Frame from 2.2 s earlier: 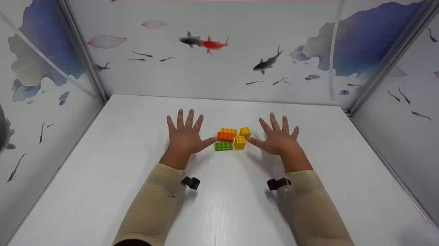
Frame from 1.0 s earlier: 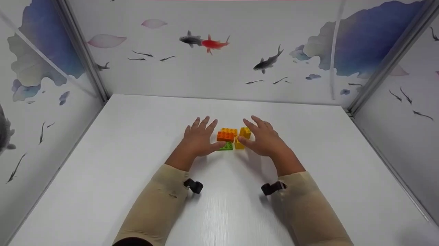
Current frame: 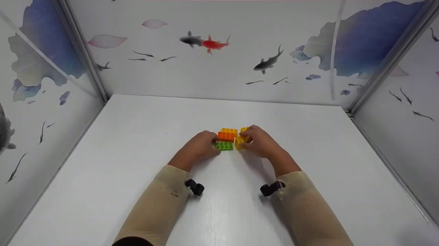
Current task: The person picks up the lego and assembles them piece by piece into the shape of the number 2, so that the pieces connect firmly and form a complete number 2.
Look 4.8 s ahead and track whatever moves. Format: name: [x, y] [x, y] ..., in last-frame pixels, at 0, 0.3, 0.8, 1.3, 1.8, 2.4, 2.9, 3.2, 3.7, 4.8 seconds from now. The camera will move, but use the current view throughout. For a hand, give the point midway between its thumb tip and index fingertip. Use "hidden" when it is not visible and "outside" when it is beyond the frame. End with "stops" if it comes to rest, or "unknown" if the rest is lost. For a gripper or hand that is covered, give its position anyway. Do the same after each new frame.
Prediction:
green flat lego plate: [224, 146] [224, 146] [224, 148] [220, 151] [219, 158] [218, 160] [217, 160] [217, 160] [217, 160] [222, 158]
yellow square lego brick: [239, 143] [240, 143] [238, 143] [229, 142] [219, 149] [215, 151] stops
left hand: [222, 147] [223, 147] [222, 149] [219, 152] [216, 157] [215, 157] [215, 157] [215, 157] [216, 158] [220, 153]
right hand: [243, 141] [242, 142] [241, 141] [232, 141] [222, 147] [217, 152] [216, 153] [216, 152] [216, 153] [235, 138]

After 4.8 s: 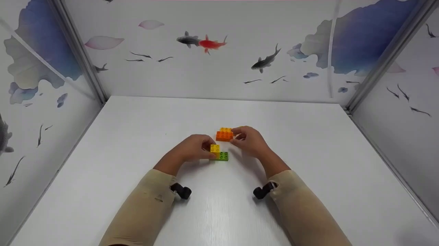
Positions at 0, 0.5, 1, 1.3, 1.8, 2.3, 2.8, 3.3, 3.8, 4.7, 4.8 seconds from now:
orange long lego brick: [224, 136] [225, 136] [225, 137] [228, 134] [231, 134] [222, 140] [220, 143] stops
right hand: [234, 137] [232, 136] [233, 138] [236, 136] [239, 136] [230, 142] [228, 145] stops

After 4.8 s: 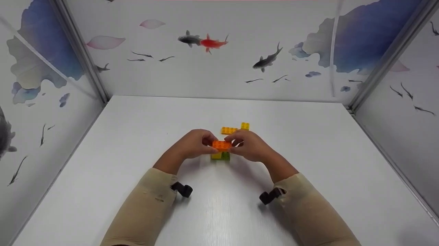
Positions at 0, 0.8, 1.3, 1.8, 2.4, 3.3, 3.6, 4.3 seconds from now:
yellow square lego brick: [245, 126] [245, 126] [245, 126] [245, 129] [246, 128] [240, 127] [234, 130] [229, 139]
right hand: [229, 147] [242, 132] [251, 126] [250, 129] [251, 128] [244, 127] [238, 129] [232, 138]

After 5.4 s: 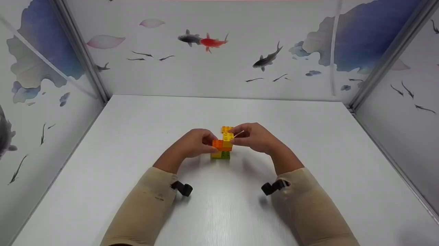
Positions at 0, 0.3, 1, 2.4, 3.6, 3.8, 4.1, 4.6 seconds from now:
yellow flat lego plate: [227, 129] [227, 129] [227, 129] [230, 129] [235, 124] [236, 124] [235, 124] [229, 125]
right hand: [233, 139] [233, 137] [233, 138] [239, 133] [242, 126] [243, 126] [242, 126] [236, 127]

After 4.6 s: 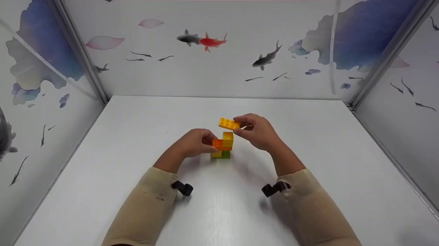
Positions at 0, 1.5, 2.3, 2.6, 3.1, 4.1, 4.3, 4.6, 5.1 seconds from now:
yellow flat lego plate: [229, 124] [223, 132] [223, 134] [223, 134] [223, 134] [224, 133] [224, 133] [224, 131] [226, 127]
right hand: [236, 126] [230, 135] [230, 135] [230, 135] [230, 135] [237, 135] [234, 141] [235, 140] [236, 137]

